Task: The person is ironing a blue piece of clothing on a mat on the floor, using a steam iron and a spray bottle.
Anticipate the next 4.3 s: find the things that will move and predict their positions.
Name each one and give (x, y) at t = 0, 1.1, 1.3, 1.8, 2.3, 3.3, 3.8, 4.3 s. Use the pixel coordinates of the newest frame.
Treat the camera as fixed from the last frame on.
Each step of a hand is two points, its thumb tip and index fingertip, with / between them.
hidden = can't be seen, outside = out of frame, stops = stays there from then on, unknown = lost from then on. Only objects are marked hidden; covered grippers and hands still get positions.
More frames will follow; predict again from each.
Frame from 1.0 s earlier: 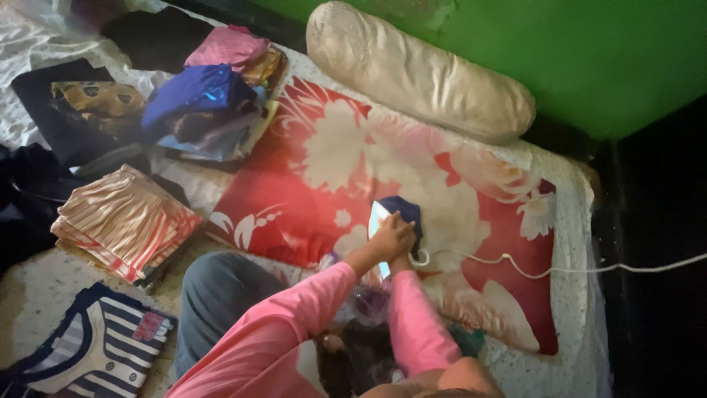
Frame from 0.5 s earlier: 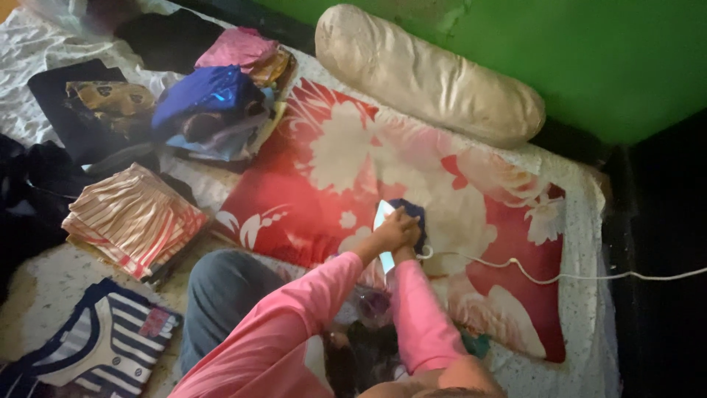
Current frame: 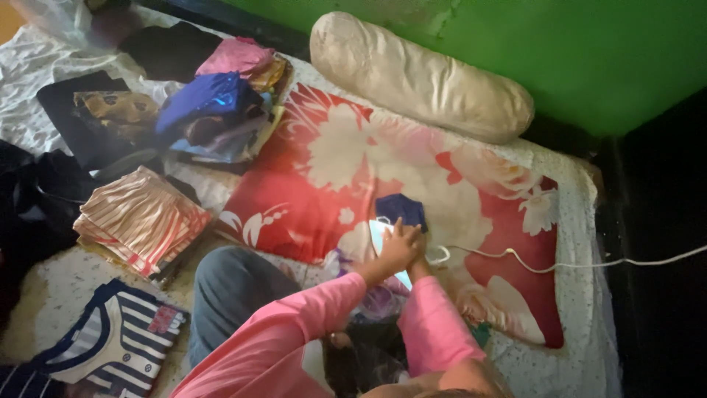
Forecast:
light blue and white steam iron: (395, 250) (409, 253) (415, 265) (456, 285) (463, 274) (463, 274) (463, 274) hidden
folded navy garment with white letter: (401, 219) (397, 234) (397, 236) (399, 240) (401, 228) (383, 212) (308, 193) (171, 228)
left hand: (417, 248)/(419, 228) (383, 257)/(377, 239) (380, 257)/(376, 238) (379, 249)/(371, 240) (387, 245)/(388, 240) (357, 207)/(366, 214) (278, 187)/(289, 181) (138, 241)/(153, 226)
right hand: (389, 230)/(399, 232) (398, 238)/(411, 244) (403, 251)/(418, 253) (445, 260)/(460, 269) (387, 250)/(403, 227) (405, 208)/(392, 202) (336, 181)/(320, 177) (206, 203)/(189, 203)

